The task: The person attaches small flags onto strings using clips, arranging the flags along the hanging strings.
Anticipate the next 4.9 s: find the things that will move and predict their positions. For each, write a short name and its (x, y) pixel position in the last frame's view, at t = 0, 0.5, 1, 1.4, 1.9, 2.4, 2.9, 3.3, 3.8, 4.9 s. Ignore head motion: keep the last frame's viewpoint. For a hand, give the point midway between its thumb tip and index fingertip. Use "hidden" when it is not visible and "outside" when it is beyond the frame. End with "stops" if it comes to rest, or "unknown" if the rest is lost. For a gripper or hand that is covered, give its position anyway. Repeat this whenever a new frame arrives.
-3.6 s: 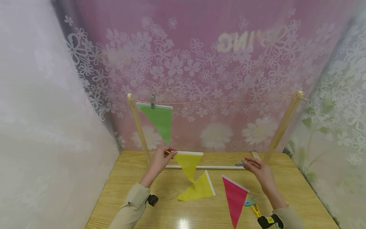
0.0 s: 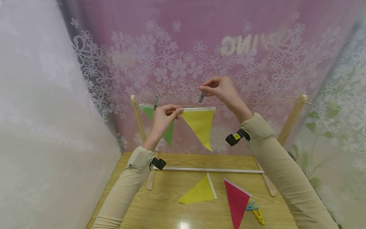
silver metal clip: (202, 97) (198, 101) (197, 104) stops
right hand: (204, 88) (201, 92) (199, 96) (199, 97) (199, 99) (198, 101) (197, 101) (197, 102) (198, 101) (204, 97)

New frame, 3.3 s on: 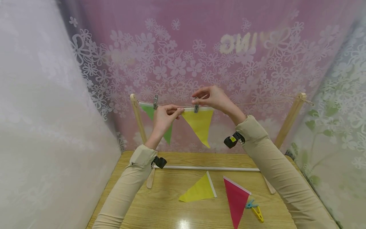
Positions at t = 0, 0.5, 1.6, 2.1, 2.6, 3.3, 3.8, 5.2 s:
yellow triangular flag: (201, 190) (201, 190) (201, 190) (201, 190) (201, 190) (201, 190) (201, 190) (207, 199)
left hand: (187, 109) (184, 109) (181, 110) (182, 119) (188, 135) (202, 161) (211, 175) (209, 184)
right hand: (197, 100) (198, 100) (203, 95) (225, 92) (242, 116) (257, 156) (258, 178) (256, 201)

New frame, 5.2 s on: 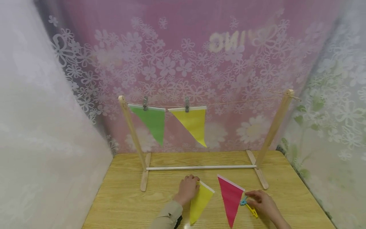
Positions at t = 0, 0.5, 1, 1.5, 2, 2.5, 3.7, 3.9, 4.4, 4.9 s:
yellow triangular flag: (201, 199) (202, 201) (205, 199) (208, 197) (206, 195) (212, 186) (228, 171) (231, 168) (233, 159) (235, 144)
blue plastic clothespin: (244, 202) (244, 201) (246, 198) (248, 191) (247, 187) (248, 183) (253, 163) (255, 158) (256, 149) (258, 136)
left hand: (203, 183) (200, 180) (196, 183) (196, 184) (199, 178) (204, 171) (218, 155) (220, 152) (222, 143) (221, 131)
right hand: (249, 197) (250, 199) (252, 195) (255, 183) (252, 179) (252, 174) (259, 156) (260, 151) (261, 142) (263, 129)

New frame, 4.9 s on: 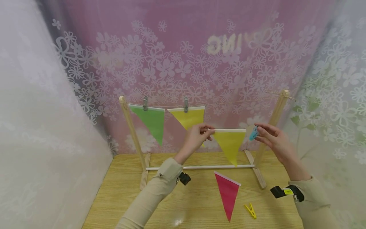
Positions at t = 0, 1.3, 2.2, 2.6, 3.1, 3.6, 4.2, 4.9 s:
yellow triangular flag: (231, 141) (231, 118) (230, 119) (230, 119) (229, 118) (229, 120) stops
blue plastic clothespin: (254, 134) (241, 95) (225, 98) (226, 100) (225, 102) (224, 105) stops
left hand: (219, 130) (218, 110) (217, 108) (217, 108) (216, 106) (216, 108) (216, 108) (214, 111)
right hand: (260, 128) (246, 88) (227, 90) (227, 92) (227, 94) (226, 97) (225, 99) (223, 100)

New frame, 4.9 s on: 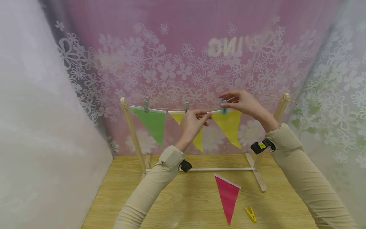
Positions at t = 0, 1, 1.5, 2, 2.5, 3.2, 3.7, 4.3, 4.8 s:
yellow plastic clothespin: (251, 214) (251, 214) (251, 214) (251, 214) (251, 214) (251, 214) (252, 212) (253, 211) (253, 204)
left hand: (215, 113) (209, 112) (212, 124) (218, 142) (225, 161) (232, 190) (232, 199) (232, 205) (224, 180)
right hand: (224, 102) (231, 97) (252, 101) (266, 134) (262, 161) (248, 198) (249, 209) (251, 208) (252, 200)

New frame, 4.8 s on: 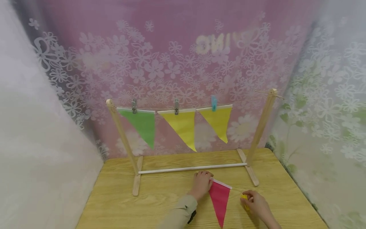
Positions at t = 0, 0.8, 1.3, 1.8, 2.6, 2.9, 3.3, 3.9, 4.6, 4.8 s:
red triangular flag: (220, 198) (221, 201) (220, 201) (227, 194) (248, 176) (254, 168) (250, 153) (257, 142) (258, 126) (257, 123)
yellow plastic clothespin: (245, 201) (244, 194) (244, 188) (248, 178) (262, 154) (267, 143) (270, 132) (278, 109) (280, 93) (277, 91)
left hand: (217, 177) (212, 181) (212, 182) (219, 175) (236, 162) (239, 153) (238, 141) (242, 130) (244, 116) (243, 113)
right hand: (244, 196) (245, 189) (246, 182) (251, 172) (266, 148) (271, 139) (274, 127) (282, 104) (283, 87) (281, 85)

